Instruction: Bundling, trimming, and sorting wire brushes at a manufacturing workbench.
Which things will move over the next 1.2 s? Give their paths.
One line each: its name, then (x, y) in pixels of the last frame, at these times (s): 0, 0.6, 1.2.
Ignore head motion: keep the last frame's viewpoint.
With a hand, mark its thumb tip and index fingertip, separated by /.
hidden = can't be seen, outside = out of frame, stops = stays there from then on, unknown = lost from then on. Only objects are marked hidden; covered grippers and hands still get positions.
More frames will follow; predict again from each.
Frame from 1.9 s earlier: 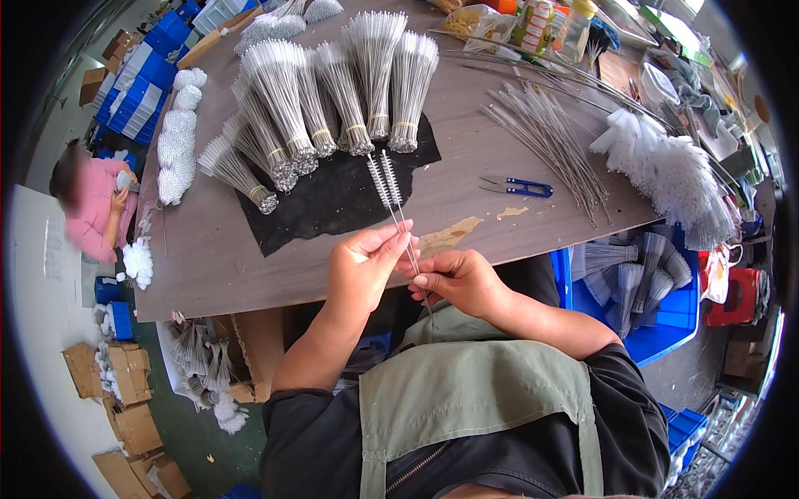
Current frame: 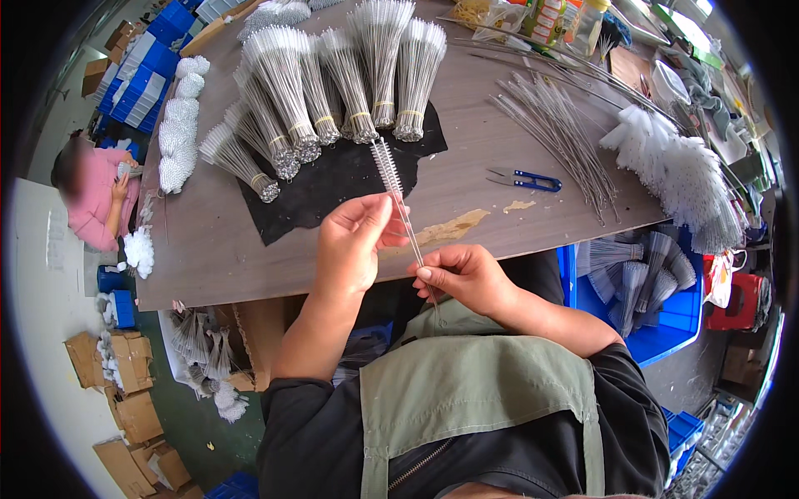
pair of thin wire brushes with white bristles: (401, 212) (396, 211) (291, 63)
left hand: (375, 197)/(389, 199) (389, 214)/(393, 203) (287, 51)/(285, 49)
right hand: (420, 271)/(410, 274) (424, 266)/(412, 266) (561, 140)/(565, 120)

